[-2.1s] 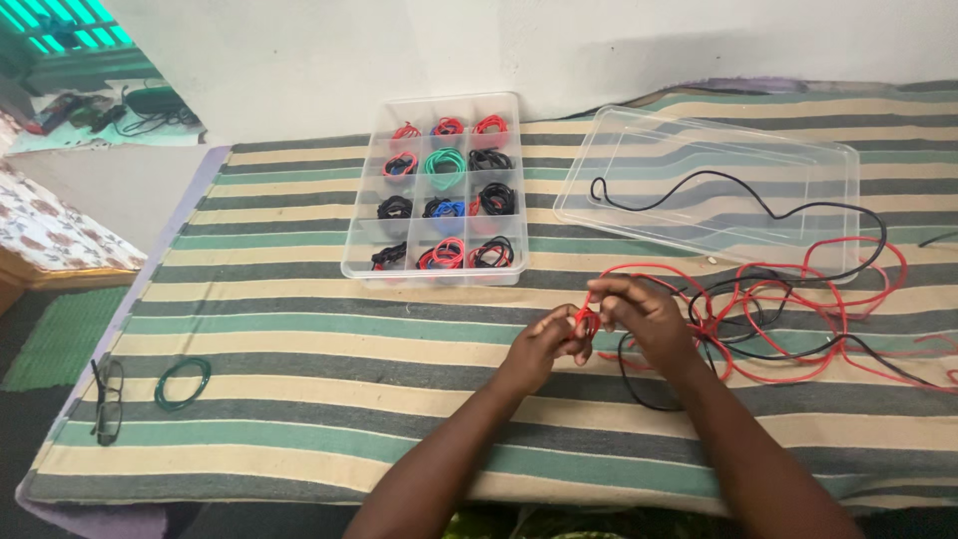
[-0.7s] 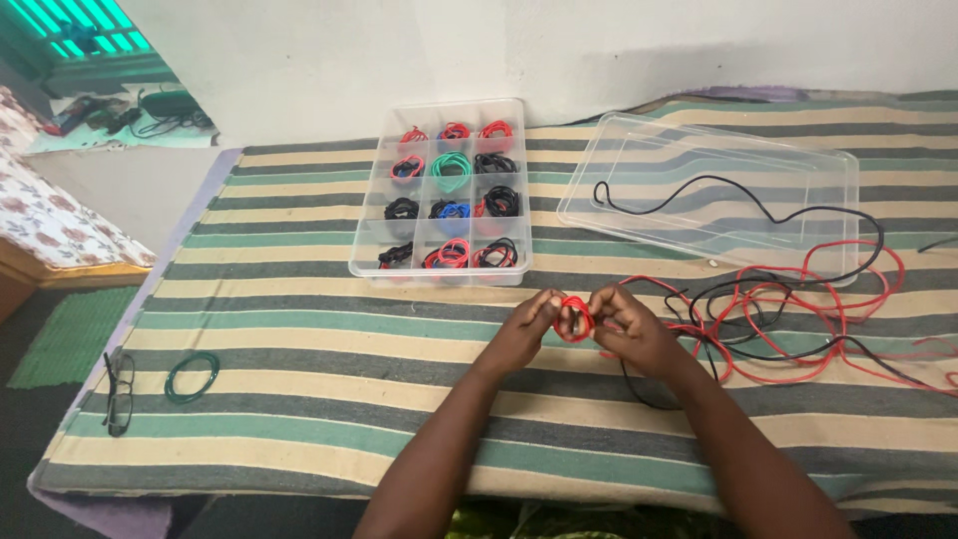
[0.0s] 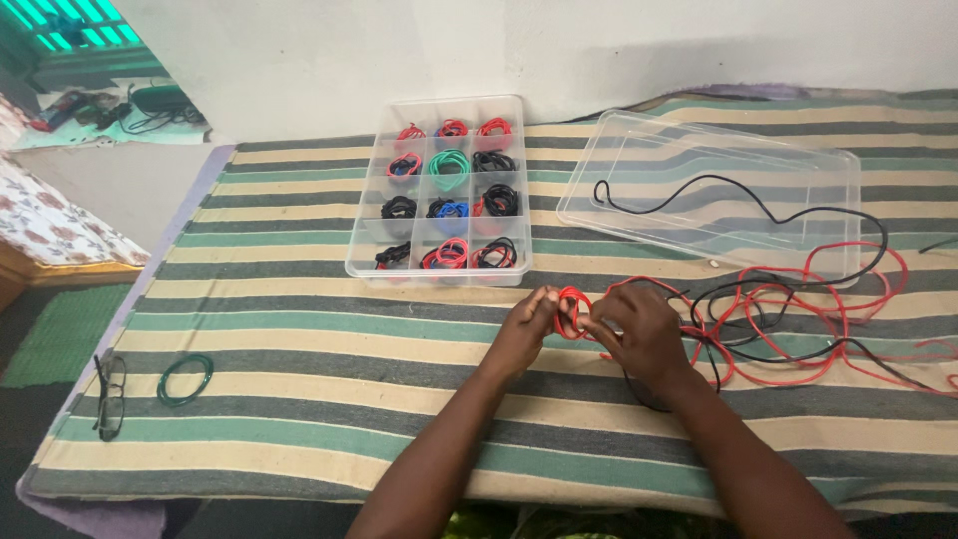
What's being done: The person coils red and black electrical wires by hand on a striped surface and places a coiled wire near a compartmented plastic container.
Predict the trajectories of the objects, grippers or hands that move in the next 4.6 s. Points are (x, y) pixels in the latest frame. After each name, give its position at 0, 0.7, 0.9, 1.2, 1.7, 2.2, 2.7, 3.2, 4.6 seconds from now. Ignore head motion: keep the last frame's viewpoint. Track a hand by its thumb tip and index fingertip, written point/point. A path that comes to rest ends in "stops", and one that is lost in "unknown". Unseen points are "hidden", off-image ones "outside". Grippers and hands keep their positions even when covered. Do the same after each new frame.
red wire coil: (572, 313) (576, 301) (575, 305) (554, 288) (570, 309) (583, 308) (581, 299) (574, 301) (575, 307)
left hand: (552, 292)/(564, 310) (557, 294)/(567, 303) (562, 299)/(566, 304) (538, 281)/(544, 287) (543, 293)/(557, 310) (561, 302)/(572, 310) (560, 301)/(571, 305) (554, 297)/(566, 299) (560, 309)/(563, 301)
right hand: (582, 324)/(598, 316) (592, 314)/(577, 325) (612, 305)/(602, 331) (616, 309)/(592, 312) (601, 308)/(600, 295) (598, 299)/(589, 290) (596, 300)/(582, 299) (594, 308)/(579, 304) (601, 306)/(582, 305)

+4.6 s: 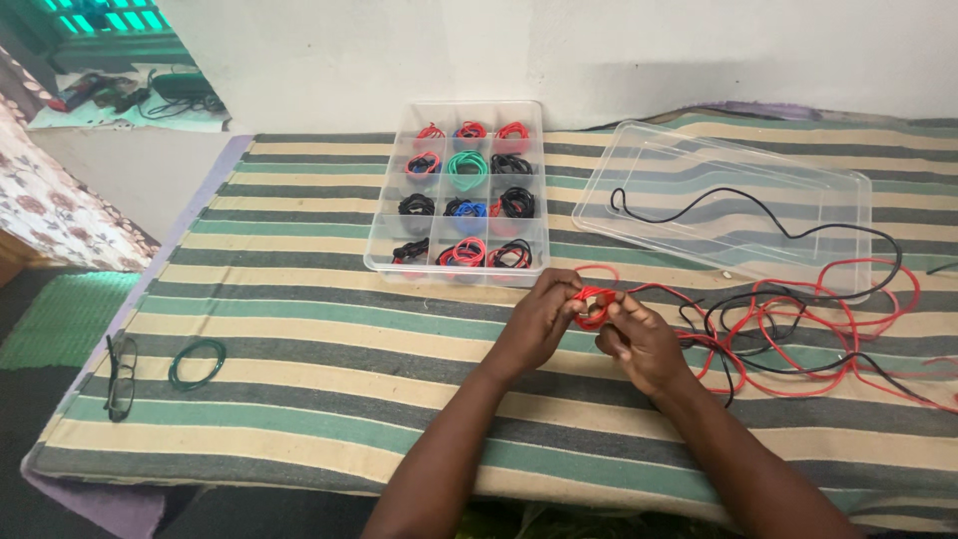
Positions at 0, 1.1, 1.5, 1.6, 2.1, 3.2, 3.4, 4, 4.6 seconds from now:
red wire coil: (593, 305) (590, 299) (513, 254) (550, 273) (575, 289) (588, 308) (589, 307) (585, 321) (602, 317)
left hand: (580, 305)/(582, 298) (570, 294)/(573, 293) (492, 248)/(512, 262) (539, 275)/(541, 278) (558, 287)/(566, 290) (581, 311)/(588, 300) (580, 310)/(587, 298) (584, 317)/(590, 309) (594, 327)/(594, 315)
right hand: (616, 307)/(598, 305) (621, 298)/(620, 290) (598, 320)/(589, 318) (605, 300)/(583, 320) (581, 327)/(570, 297) (605, 315)/(597, 293) (605, 315)/(596, 293) (607, 315)/(602, 304) (610, 314)/(605, 302)

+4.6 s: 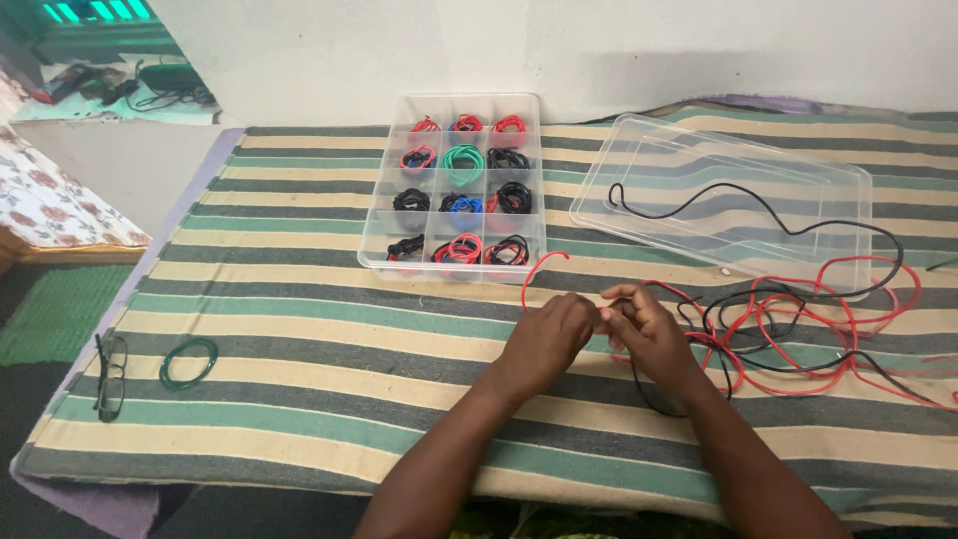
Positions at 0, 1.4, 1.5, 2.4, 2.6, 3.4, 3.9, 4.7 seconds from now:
left hand: (593, 329)/(593, 316) (578, 312)/(584, 275) (588, 318)/(587, 284) (589, 319)/(599, 325) (594, 336)/(600, 332) (588, 315)/(585, 292) (591, 320)/(596, 332) (585, 312)/(578, 299)
right hand: (610, 314)/(605, 302) (615, 306)/(604, 313) (616, 307)/(602, 310) (624, 306)/(618, 332) (619, 308)/(611, 330) (612, 304)/(598, 314) stops

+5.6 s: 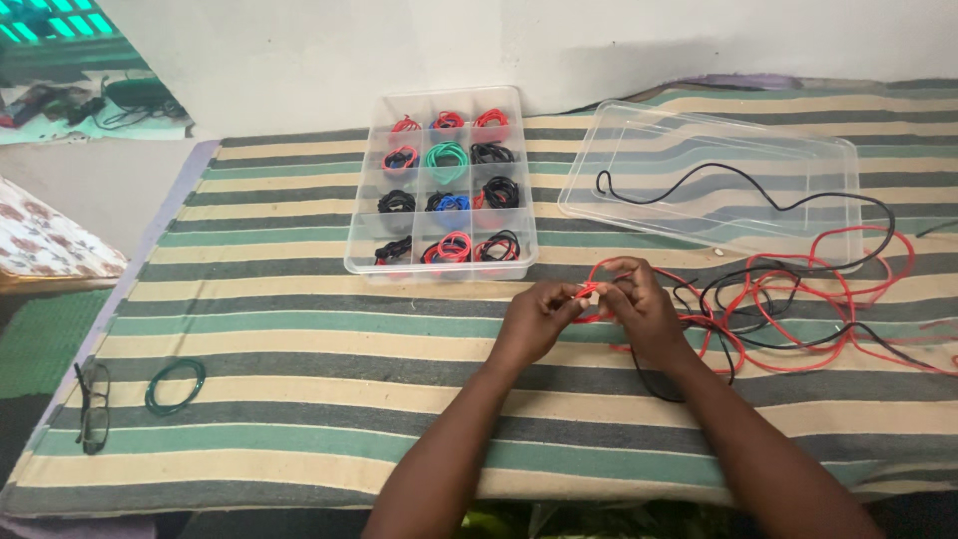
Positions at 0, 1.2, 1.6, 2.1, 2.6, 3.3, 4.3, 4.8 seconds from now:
red wire coil: (590, 301) (601, 301) (593, 301) (605, 294) (590, 314) (603, 319) (579, 300) (594, 308)
left hand: (587, 302)/(582, 290) (584, 312)/(591, 294) (591, 315)/(573, 320) (606, 327)/(605, 311) (583, 299)/(581, 280) (590, 311)/(606, 288) (563, 294)/(567, 273) (591, 316)/(599, 315)
right hand: (604, 289)/(607, 271) (610, 278)/(604, 302) (595, 286)/(584, 294) (616, 273)/(606, 281) (597, 302)/(591, 295) (612, 304)/(623, 289) (588, 310)/(592, 292) (606, 291)/(613, 280)

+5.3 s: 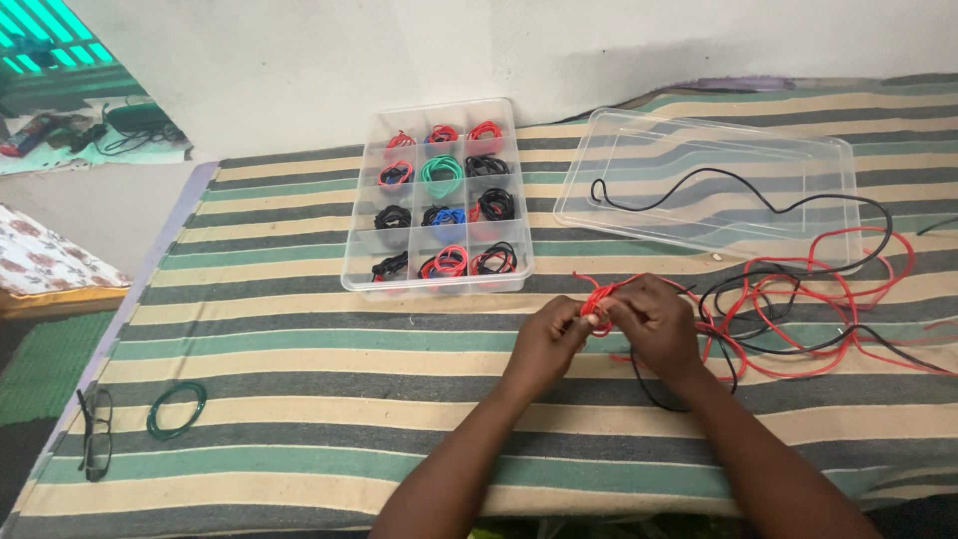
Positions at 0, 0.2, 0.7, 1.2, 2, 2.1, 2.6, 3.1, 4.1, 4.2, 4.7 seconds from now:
red wire coil: (599, 308) (597, 309) (577, 302) (594, 320) (597, 339) (596, 338) (596, 337) (575, 323) (576, 313) stops
left hand: (594, 320)/(594, 318) (591, 322)/(586, 319) (557, 295)/(573, 302) (583, 309)/(591, 311) (591, 329)/(595, 300) (593, 330)/(595, 303) (590, 330)/(603, 304) (571, 307)/(571, 291) (568, 298)/(578, 303) (567, 299)/(578, 300) (564, 299)/(573, 294)
right hand: (609, 307)/(609, 301) (604, 310)/(592, 311) (592, 328)/(600, 323) (611, 307)/(606, 309) (608, 298)/(604, 301) (606, 300)/(603, 301) (615, 295)/(599, 300) (612, 296)/(586, 323) (609, 340)/(580, 324) (608, 339)/(582, 321) (580, 323)/(603, 303)

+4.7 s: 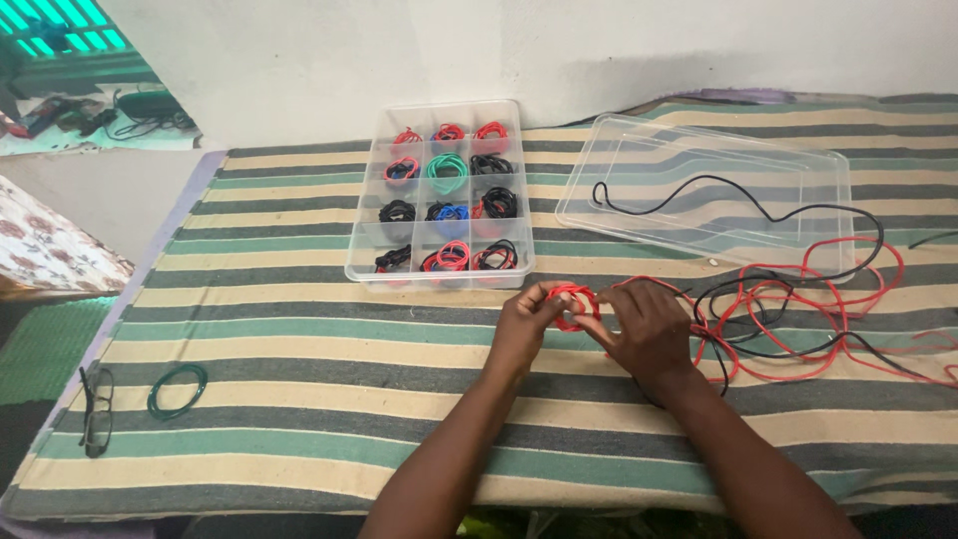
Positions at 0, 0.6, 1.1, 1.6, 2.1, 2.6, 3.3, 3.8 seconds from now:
red wire coil: (575, 307) (577, 309) (584, 322) (569, 313) (578, 331) (490, 237) (507, 242) (508, 245)
left hand: (564, 295)/(573, 291) (575, 302)/(578, 282) (578, 303)/(579, 294) (567, 297)/(574, 285) (567, 319)/(579, 301) (470, 228)/(464, 218) (525, 275)/(539, 269) (655, 380)/(661, 359)
right hand: (580, 318)/(603, 299) (596, 320)/(599, 311) (612, 301)/(610, 299) (594, 309)/(578, 309) (591, 314)/(577, 314) (605, 304)/(599, 298) (564, 348)/(564, 345) (747, 255)/(733, 253)

